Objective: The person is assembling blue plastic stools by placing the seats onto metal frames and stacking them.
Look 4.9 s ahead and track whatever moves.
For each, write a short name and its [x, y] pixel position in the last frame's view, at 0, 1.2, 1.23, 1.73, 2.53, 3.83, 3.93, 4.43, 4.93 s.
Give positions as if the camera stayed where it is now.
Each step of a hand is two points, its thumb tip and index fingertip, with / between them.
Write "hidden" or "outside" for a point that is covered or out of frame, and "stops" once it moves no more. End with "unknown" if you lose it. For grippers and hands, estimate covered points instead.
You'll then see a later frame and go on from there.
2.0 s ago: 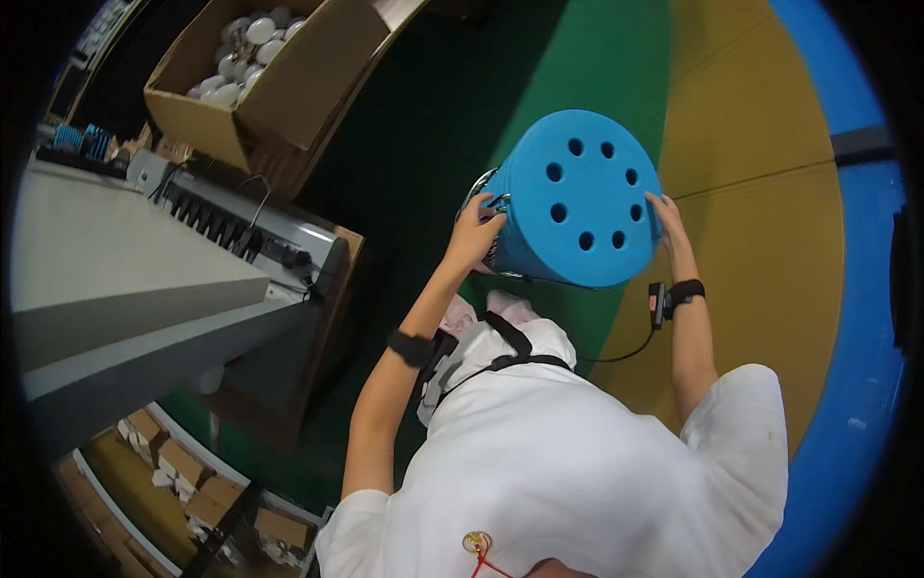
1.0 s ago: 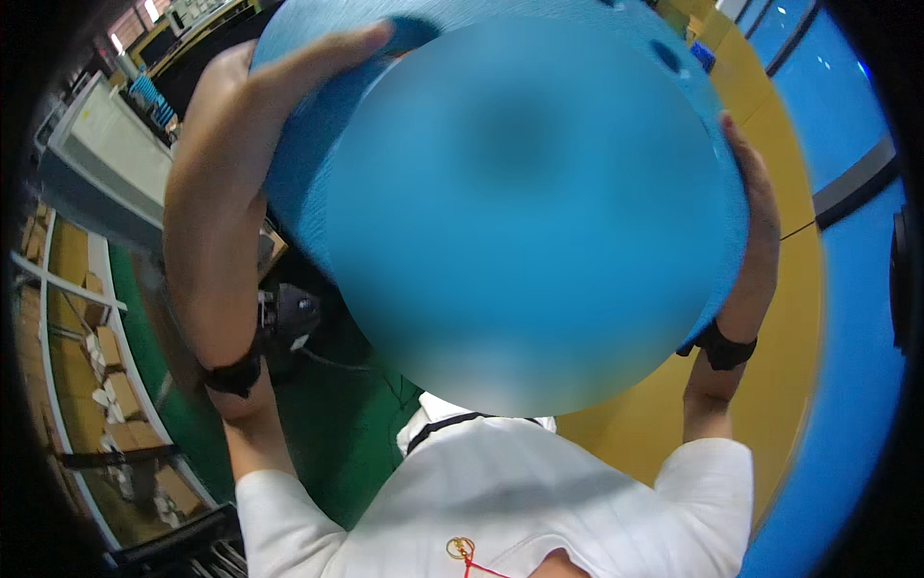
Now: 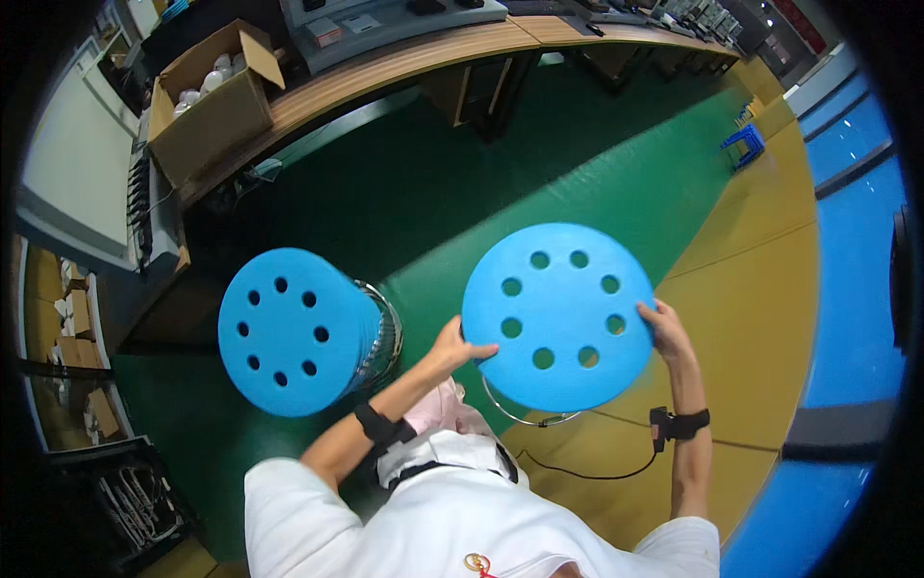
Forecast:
blue stool with metal frame: [559, 315] [397, 120] [402, 113] [395, 105] stops
blue stool with metal frame: [286, 331] hidden hidden hidden [282, 349] [416, 32] [409, 49] [352, 162] [333, 152]
left hand: [494, 346]/[482, 317] [367, 145]/[354, 145] [372, 138]/[359, 137] [417, 198]/[415, 199] [266, 416]/[283, 431] [348, 101]/[305, 98] [357, 130]/[316, 128] [333, 217]/[309, 213] [294, 218]/[278, 214]
right hand: [636, 300]/[631, 296] [430, 119]/[424, 116] [436, 111]/[430, 108] [429, 192]/[425, 191] [311, 306]/[317, 289] [462, 31]/[458, 37] [455, 55]/[454, 59] [395, 163]/[399, 160] [370, 164]/[368, 156]

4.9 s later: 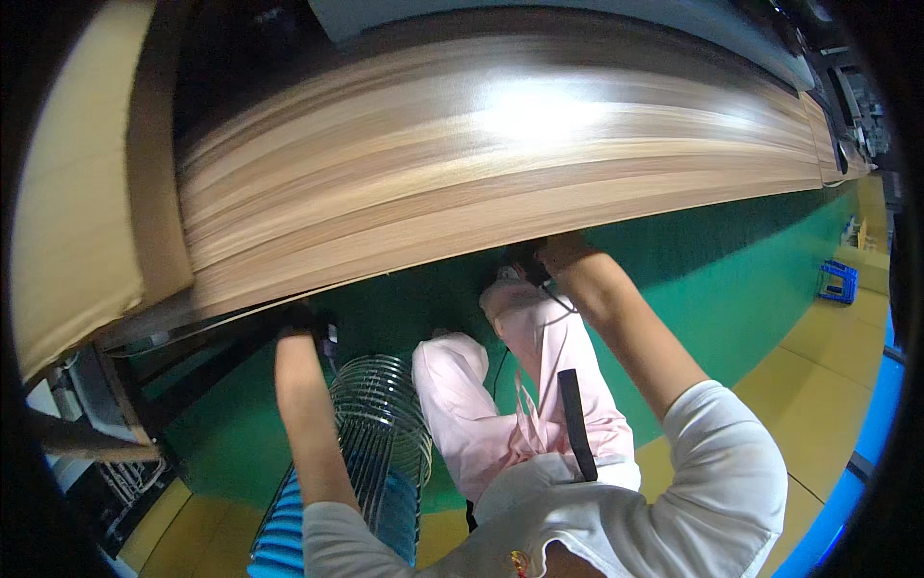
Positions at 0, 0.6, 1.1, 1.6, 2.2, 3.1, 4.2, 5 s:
blue stool with metal frame: [416, 329] [353, 263] [353, 263] [353, 263] [353, 263] [353, 263] [353, 263] hidden
left hand: [315, 241]/[289, 226] [429, 396]/[425, 381] [411, 567]/[405, 558] outside outside stops
right hand: [474, 192]/[474, 169] [653, 300]/[641, 285] [599, 395]/[579, 392] [540, 401]/[521, 393] [523, 386]/[504, 376] [620, 357]/[602, 345] [543, 367]/[526, 356] [646, 300]/[629, 292]

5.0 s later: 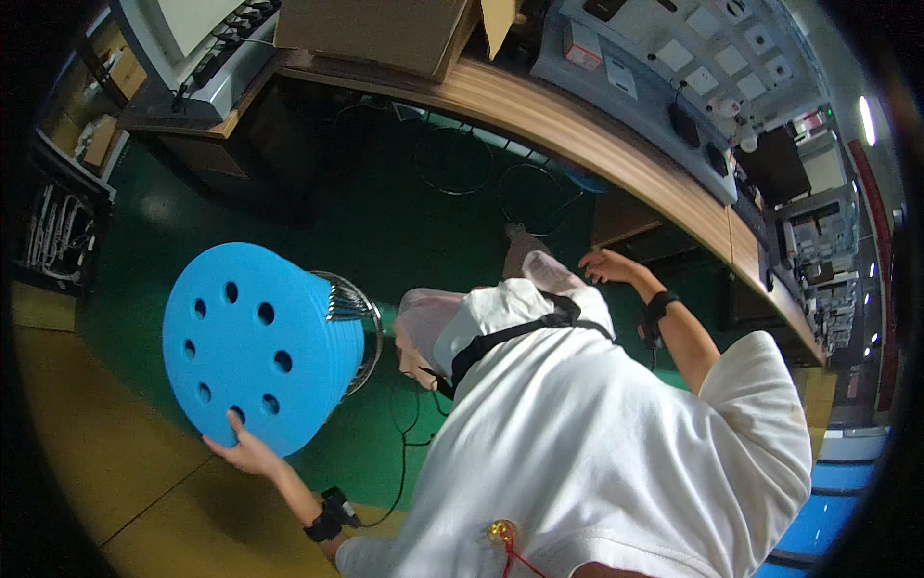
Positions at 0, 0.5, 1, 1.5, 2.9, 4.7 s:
blue stool with metal frame: [243, 351] [243, 351] [243, 351] [243, 351] [221, 371] [704, 311]
left hand: [226, 405]/[204, 425] [224, 410]/[203, 428] [228, 407]/[205, 427] [231, 415]/[210, 430] [166, 403]/[187, 386] [682, 300]/[673, 290]
right hand: [588, 264]/[579, 262] [576, 242]/[566, 241] [555, 260]/[545, 260] [485, 170]/[475, 173] [284, 287]/[309, 281] [710, 342]/[702, 349]

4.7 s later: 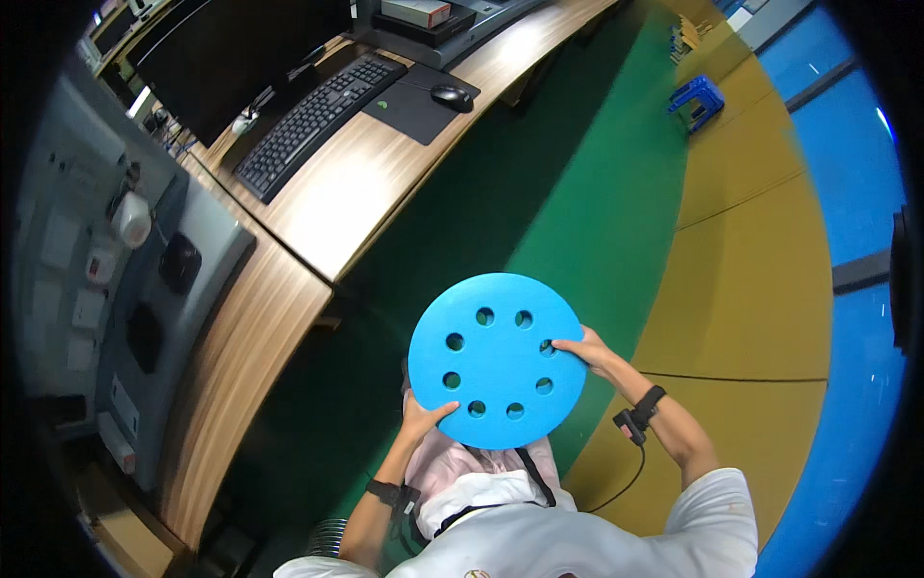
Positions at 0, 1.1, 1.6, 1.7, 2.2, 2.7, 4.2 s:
blue stool with metal frame: [498, 360] [483, 245] [576, 174] [617, 154] [649, 141] [534, 153] [450, 123]
left hand: [461, 403]/[442, 376] [446, 261]/[425, 268] [538, 230]/[489, 221] [586, 215]/[532, 197] [620, 179]/[583, 161] [513, 189]/[492, 183] [505, 245]/[483, 252]
right hand: [555, 341]/[557, 324] [511, 239]/[520, 232] [610, 174]/[601, 163] [648, 162]/[636, 149] [682, 141]/[679, 130] [560, 139]/[554, 130] [441, 105]/[435, 88]

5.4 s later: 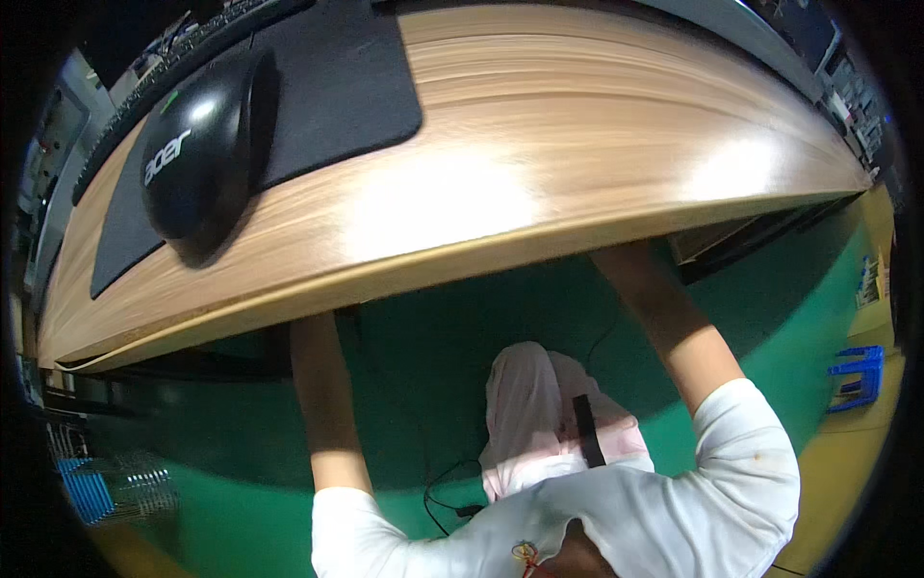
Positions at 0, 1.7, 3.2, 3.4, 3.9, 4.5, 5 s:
blue stool with metal frame: hidden [486, 186] [515, 231] [515, 231] hidden hidden hidden
left hand: [301, 227]/[312, 216] [387, 521]/[383, 510] [365, 525]/[353, 514] [153, 437]/[140, 415] [111, 225]/[99, 192] [125, 245]/[105, 209] [153, 261]/[128, 224]

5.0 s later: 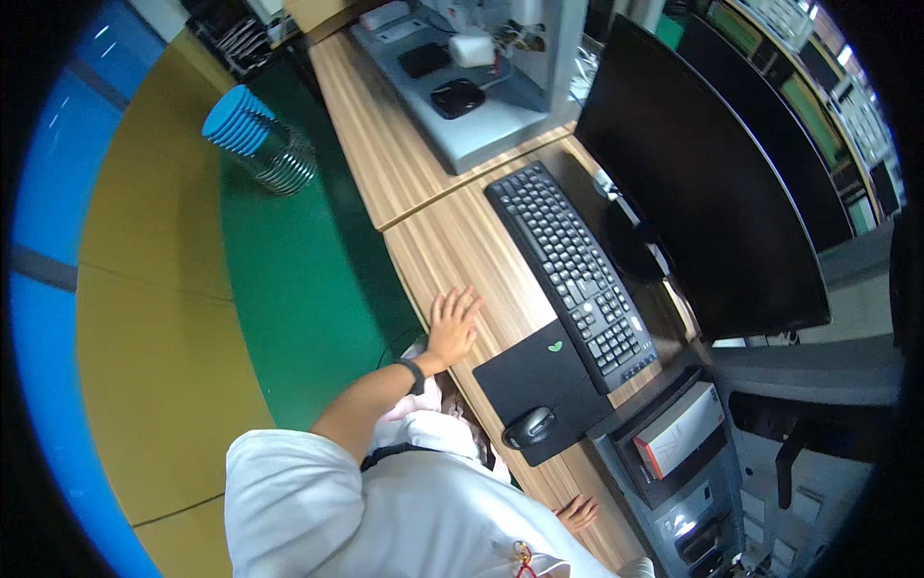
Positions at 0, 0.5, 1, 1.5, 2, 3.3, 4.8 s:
stack of blue stools: [260, 140] [260, 140] [260, 140] [260, 140] [260, 140] [245, 154] [253, 170]
left hand: [471, 324]/[478, 295] [407, 288]/[421, 272] [267, 297]/[271, 295] [229, 264]/[234, 267] [196, 213]/[199, 216] [225, 116]/[239, 104] [216, 171]/[224, 182]
right hand: [558, 507]/[583, 492] [560, 490]/[585, 487] [474, 314]/[488, 305] [345, 186]/[349, 192] [291, 152]/[295, 157] [227, 147]/[238, 151] [209, 174]/[215, 186]

